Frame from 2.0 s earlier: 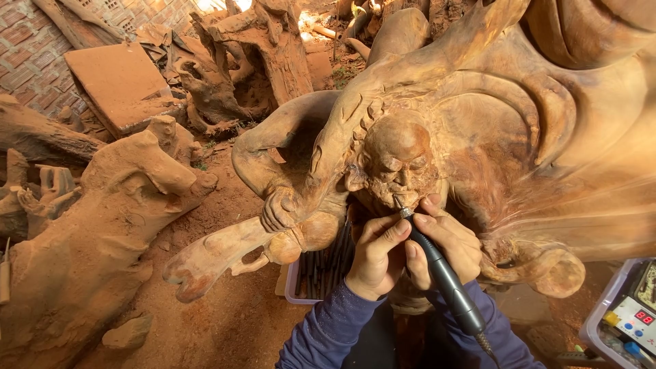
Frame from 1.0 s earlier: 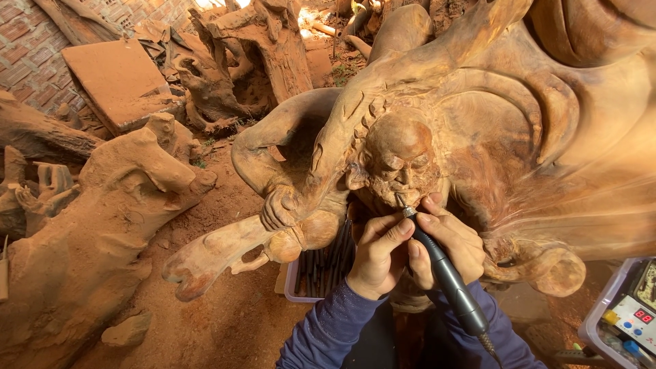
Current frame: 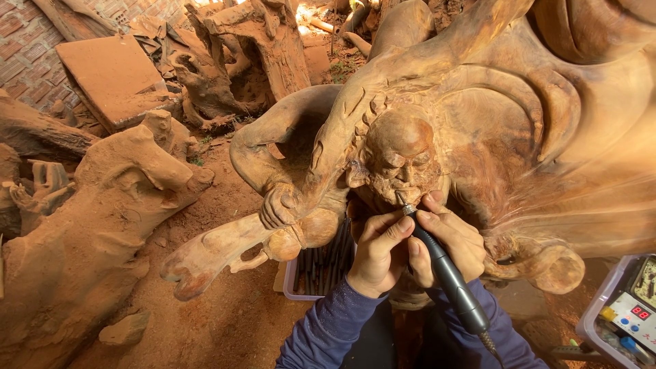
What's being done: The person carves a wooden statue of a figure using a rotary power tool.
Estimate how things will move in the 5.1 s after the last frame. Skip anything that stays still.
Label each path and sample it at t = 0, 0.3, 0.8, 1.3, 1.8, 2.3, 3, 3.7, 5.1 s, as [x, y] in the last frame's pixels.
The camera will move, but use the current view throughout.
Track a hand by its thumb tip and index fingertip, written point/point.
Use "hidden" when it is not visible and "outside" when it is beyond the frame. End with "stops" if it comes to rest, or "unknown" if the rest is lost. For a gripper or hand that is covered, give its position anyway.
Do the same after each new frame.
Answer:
black rotary carving tool: [446, 269] [454, 272] [449, 269] [452, 270] [452, 270] [451, 270] [478, 278] [469, 263] [476, 260]
left hand: [415, 216]/[419, 230] [420, 223]/[421, 239] [413, 220]/[415, 235] [415, 222]/[419, 238] [415, 219]/[418, 235] [416, 219]/[417, 238] [447, 226]/[435, 254] [419, 208]/[420, 239] [423, 213]/[424, 240]
right hand: [413, 240]/[422, 217] [417, 245]/[426, 219] [413, 235]/[421, 215] [414, 237]/[423, 216] [413, 237]/[423, 216] [414, 237]/[424, 217] [441, 255]/[446, 223] [421, 230]/[423, 211] [431, 229]/[433, 209]

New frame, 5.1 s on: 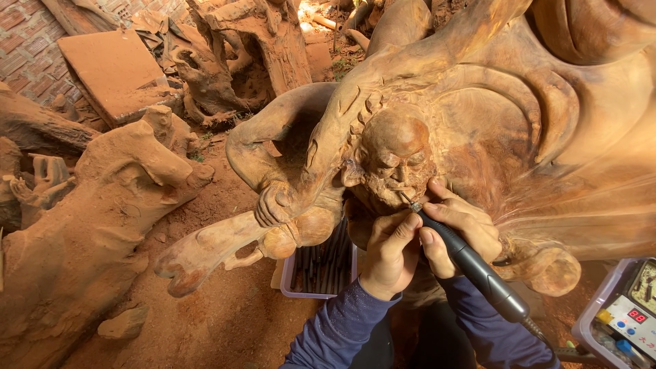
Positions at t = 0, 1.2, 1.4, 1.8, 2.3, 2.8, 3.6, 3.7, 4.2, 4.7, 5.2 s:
black rotary carving tool: [468, 260] [480, 254] [477, 254] [480, 254] [481, 254] [478, 253] [482, 254] [483, 255] [495, 244] stops
left hand: [416, 213]/[417, 240] [427, 207]/[431, 234] [421, 213]/[424, 235] [428, 203]/[438, 229] [428, 207]/[437, 228] [428, 204]/[437, 225] [424, 215]/[435, 233] [425, 217]/[436, 235] [437, 205]/[449, 227] stops
right hand: [423, 229]/[426, 209] [433, 229]/[430, 207] [427, 228]/[426, 206] [430, 227]/[428, 204] [431, 228]/[429, 207] [428, 229]/[427, 207] [433, 228]/[432, 206] [436, 226]/[435, 206] [445, 225]/[438, 206] [439, 223]/[434, 202] [440, 222]/[435, 201]

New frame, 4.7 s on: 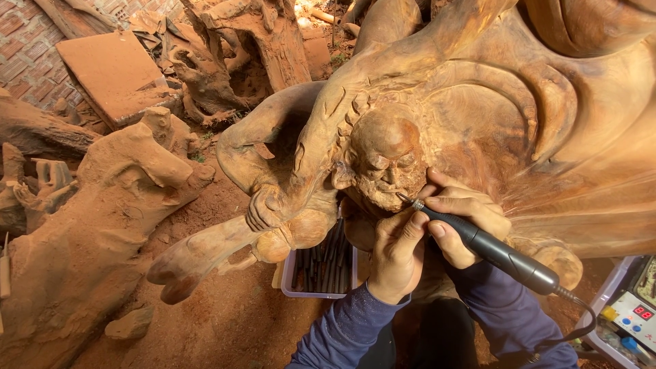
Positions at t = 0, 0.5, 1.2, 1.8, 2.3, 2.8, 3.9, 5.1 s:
black rotary carving tool: [484, 245] [486, 246] [487, 245] [487, 245] [486, 245] [486, 245] [443, 268] [445, 269]
left hand: [423, 205]/[437, 226] [425, 205]/[436, 228] [426, 203]/[438, 227] [427, 206]/[438, 227] [427, 205]/[438, 227] [426, 206]/[439, 224] [400, 217]/[398, 244] [404, 215]/[405, 241]
right hand: [432, 225]/[427, 203] [433, 224]/[428, 202] [434, 222]/[430, 203] [435, 224]/[430, 203] [435, 224]/[430, 203] [435, 223]/[429, 204] [395, 235]/[404, 213] [399, 234]/[408, 213]

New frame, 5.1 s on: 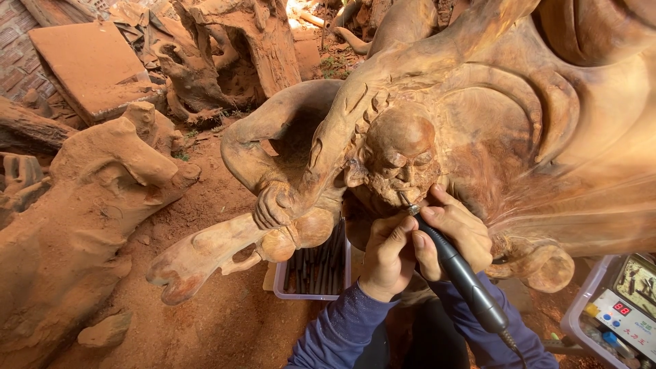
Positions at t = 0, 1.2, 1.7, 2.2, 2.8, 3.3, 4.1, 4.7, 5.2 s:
black rotary carving tool: [457, 268] [459, 268] [457, 267] [457, 267] [455, 267] [457, 267] [460, 268] [480, 260] [480, 258]
left hand: [413, 215]/[414, 240] [415, 216]/[416, 240] [413, 214]/[413, 242] [412, 218]/[414, 243] [411, 217]/[410, 244] [413, 217]/[414, 243] [415, 217]/[417, 242] [428, 212]/[431, 235] [428, 213]/[431, 237]
right hand: [414, 233]/[422, 212] [418, 231]/[426, 212] [414, 232]/[421, 213] [413, 233]/[422, 212] [412, 233]/[420, 210] [413, 232]/[421, 211] [416, 233]/[424, 213] [431, 230]/[432, 208] [434, 229]/[434, 209]

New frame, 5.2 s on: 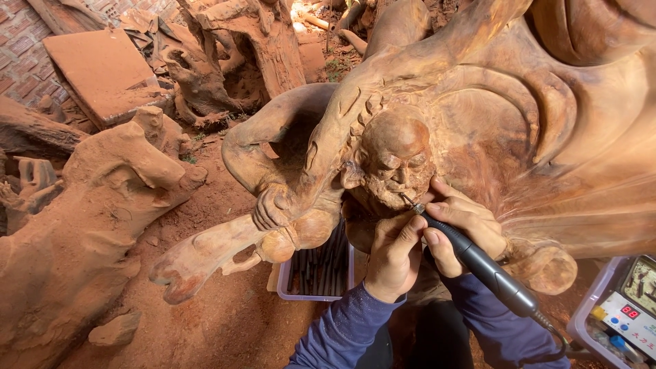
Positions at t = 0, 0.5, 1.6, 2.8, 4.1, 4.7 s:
black rotary carving tool: [474, 258] [471, 259] [492, 242] [493, 241] [500, 239] [502, 239]
left hand: [423, 213]/[426, 237] [416, 217]/[419, 239] [438, 204]/[448, 231] [430, 205]/[444, 224] [438, 197]/[447, 225] [439, 198]/[448, 225]
right hand: [427, 230]/[427, 209] [423, 230]/[423, 209] [438, 225]/[434, 204] [439, 225]/[433, 203] [445, 222]/[438, 202] [446, 221]/[438, 200]

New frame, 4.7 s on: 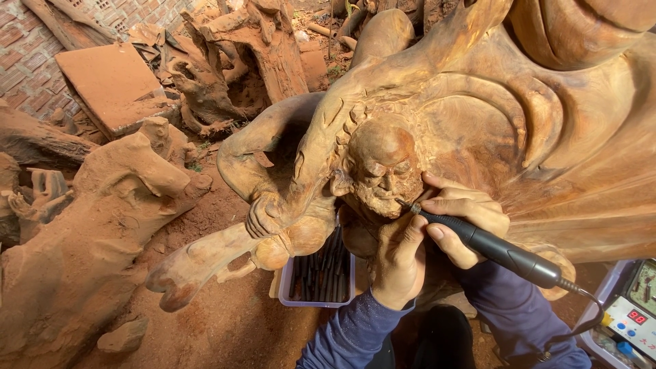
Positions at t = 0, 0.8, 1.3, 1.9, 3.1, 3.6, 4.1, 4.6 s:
black rotary carving tool: [485, 244] [485, 243] [483, 243] [451, 272] [451, 269] [466, 266] [479, 241] [482, 240]
left hand: [421, 204]/[431, 231] [425, 201]/[432, 229] [423, 202]/[429, 231] [405, 227]/[424, 219] [408, 221]/[424, 219] [419, 222]/[431, 235] [417, 218]/[435, 200] [420, 217]/[436, 200]
right hand: [430, 227]/[423, 206] [431, 226]/[424, 205] [429, 226]/[423, 205] [417, 250]/[419, 221] [419, 244]/[421, 219] [430, 244]/[428, 218] [434, 233]/[422, 209] [435, 230]/[424, 208]

